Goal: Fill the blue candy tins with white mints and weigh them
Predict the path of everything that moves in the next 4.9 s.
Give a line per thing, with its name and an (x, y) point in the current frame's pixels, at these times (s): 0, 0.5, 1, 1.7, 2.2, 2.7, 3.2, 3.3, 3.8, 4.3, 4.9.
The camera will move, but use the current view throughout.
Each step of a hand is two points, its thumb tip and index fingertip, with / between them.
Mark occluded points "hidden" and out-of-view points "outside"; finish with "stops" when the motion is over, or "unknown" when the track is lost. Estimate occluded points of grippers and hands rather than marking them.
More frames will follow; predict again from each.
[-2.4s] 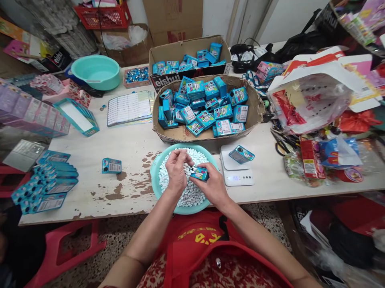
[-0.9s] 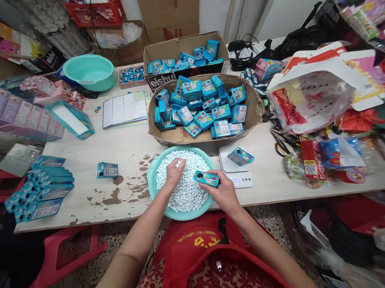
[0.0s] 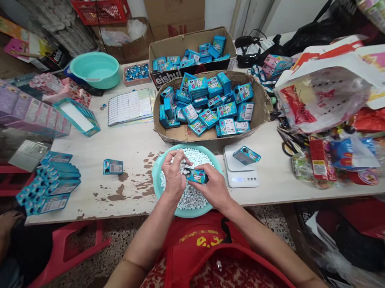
blue candy tin: (247, 155) (247, 155) (247, 155) (247, 155) (249, 152) (150, 134) (129, 151) (130, 155) stops
blue candy tin: (196, 176) (198, 174) (195, 172) (204, 170) (284, 186) (243, 153) stops
blue candy tin: (208, 118) (208, 118) (208, 118) (208, 118) (208, 118) (208, 118) (208, 118) (208, 118) (212, 117) (237, 178) (278, 200)
left hand: (183, 149)/(182, 156) (185, 145)/(184, 150) (183, 145)/(182, 150) (189, 144)/(191, 146) (243, 151)/(245, 151) (153, 137)/(149, 142) (143, 143)/(135, 143) (170, 130)/(163, 124) (215, 124)/(211, 110) (192, 167)/(190, 154) (193, 163)/(191, 161)
right hand: (191, 178)/(194, 169) (192, 175)/(195, 167) (189, 175)/(194, 166) (195, 175)/(201, 163) (276, 185)/(284, 181) (240, 154)/(247, 150) (256, 142)/(265, 134) (253, 141)/(261, 134) (251, 163)/(251, 157) (231, 182)/(231, 172) (275, 190)/(282, 190)

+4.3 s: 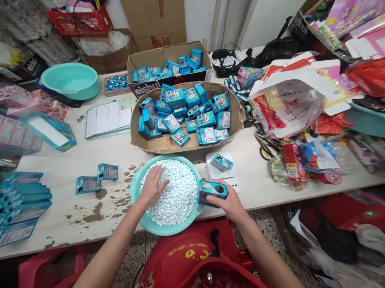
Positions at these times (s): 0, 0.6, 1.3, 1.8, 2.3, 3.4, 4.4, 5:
blue candy tin: (212, 192) (258, 207) (252, 197) (180, 195) (178, 192) (178, 190) (200, 195) (175, 197)
handful of white mints: hidden hidden (162, 181) (161, 189) (162, 187) (164, 188) hidden (157, 191)
left hand: (171, 181)/(170, 168) (175, 176)/(173, 174) (161, 168)/(163, 172) (156, 173)/(157, 177) (159, 170)/(162, 175) (161, 172)/(166, 178) (179, 178)/(178, 177) (153, 176)/(154, 180)
right hand: (206, 198)/(208, 186) (254, 198)/(262, 197) (254, 199)/(252, 185) (174, 200)/(177, 189) (173, 197)/(175, 186) (174, 195)/(176, 185) (196, 201)/(202, 190) (172, 200)/(173, 191)

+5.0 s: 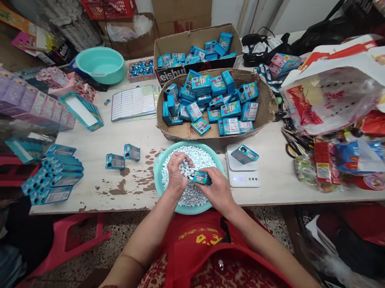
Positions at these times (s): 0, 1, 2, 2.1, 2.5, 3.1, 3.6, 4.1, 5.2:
blue candy tin: (244, 154) (244, 154) (244, 154) (244, 154) (244, 154) (247, 151) (234, 142) (133, 163) hidden
blue candy tin: (200, 178) (200, 170) (205, 178) (210, 181) (247, 192) (272, 195) (272, 181) (249, 154) (248, 153)
blue candy tin: (201, 126) (201, 126) (201, 126) (201, 126) (201, 126) (201, 126) (201, 126) (201, 126) (209, 120)
left hand: (184, 154)/(183, 158) (188, 141)/(187, 150) (181, 137)/(180, 145) (179, 144)/(178, 149) (228, 155)/(227, 155) (243, 141)/(247, 142) (228, 145)/(224, 146) (131, 165)/(126, 168) (204, 120)/(209, 116)
right hand: (197, 181)/(199, 172) (196, 173)/(199, 164) (202, 184)/(208, 172) (208, 188)/(214, 176) (247, 197)/(251, 189) (273, 197)/(277, 192) (271, 180)/(276, 176) (247, 156)/(257, 149) (272, 174)/(282, 164)

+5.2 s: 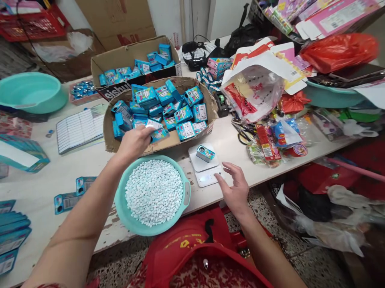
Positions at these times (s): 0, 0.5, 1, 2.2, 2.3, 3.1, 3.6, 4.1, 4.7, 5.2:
blue candy tin: (158, 135) (198, 195) (177, 203) (151, 194) (153, 192) (152, 197) (158, 196) (167, 194) (160, 194) (151, 195)
left hand: (150, 137)/(156, 131) (150, 183)/(150, 176) (159, 175)/(158, 176) (126, 173)/(130, 182) (127, 172)/(131, 180) (125, 175)/(130, 176) (132, 178)/(138, 177) (167, 174)/(165, 170) (131, 177)/(134, 182) (119, 176)/(126, 184)
right hand: (216, 174)/(222, 162) (191, 201)/(198, 189) (171, 207)/(178, 195) (146, 200)/(148, 188) (146, 200)/(149, 188) (148, 201)/(147, 192) (151, 201)/(152, 191) (162, 201)/(165, 190) (157, 199)/(158, 189) (147, 202)/(146, 192)

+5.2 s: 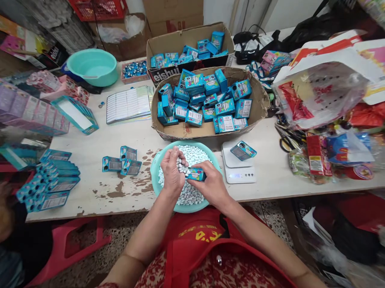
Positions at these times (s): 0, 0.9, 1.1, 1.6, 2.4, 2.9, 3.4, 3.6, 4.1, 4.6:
blue candy tin: (243, 150) (243, 150) (243, 150) (243, 150) (243, 150) (243, 150) (243, 150) (243, 150) (245, 149) (199, 137)
blue candy tin: (195, 174) (196, 171) (199, 171) (245, 179) (281, 188) (282, 192) (277, 191) (274, 189) (273, 188) (257, 166)
left hand: (178, 147)/(178, 157) (187, 146)/(186, 156) (192, 143)/(190, 153) (214, 133)/(214, 146) (245, 120)/(243, 133) (223, 140)/(222, 145) (234, 146)/(240, 146) (237, 144)/(245, 147) (242, 143)/(242, 144) (193, 146)/(189, 151)
right hand: (190, 179)/(191, 169) (189, 177)/(193, 165) (194, 175)/(198, 164) (242, 181)/(248, 173) (279, 185)/(283, 183) (279, 189)/(284, 186) (274, 188)/(279, 186) (272, 186)/(277, 184) (271, 185)/(275, 183) (252, 165)/(259, 161)

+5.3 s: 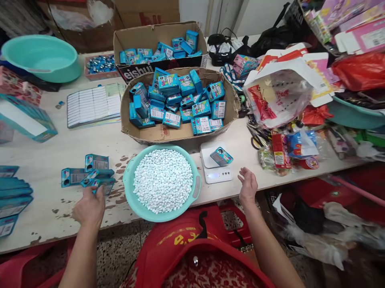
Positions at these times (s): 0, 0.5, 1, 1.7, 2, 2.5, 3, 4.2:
blue candy tin: (221, 156) (221, 156) (221, 156) (177, 172) (188, 172) (222, 155) stops
blue candy tin: (171, 119) (171, 119) (171, 119) (171, 119) (171, 119) (171, 121) (174, 132) (189, 182)
handful of white mints: hidden hidden (155, 169) (165, 168) hidden hidden hidden hidden
left hand: (104, 184)/(96, 188) (174, 166)/(171, 166) (153, 157)/(158, 163) (153, 147)/(161, 162) (150, 149)/(156, 164) (172, 119)/(164, 116) (165, 130)/(166, 133) (165, 161)/(161, 163)
right hand: (249, 172)/(243, 169) (245, 171)/(239, 169) (219, 156)/(226, 152) (174, 177)/(176, 166) (184, 177)/(187, 166) (220, 153)/(225, 151) (213, 163)/(226, 150) (184, 186)/(189, 177)

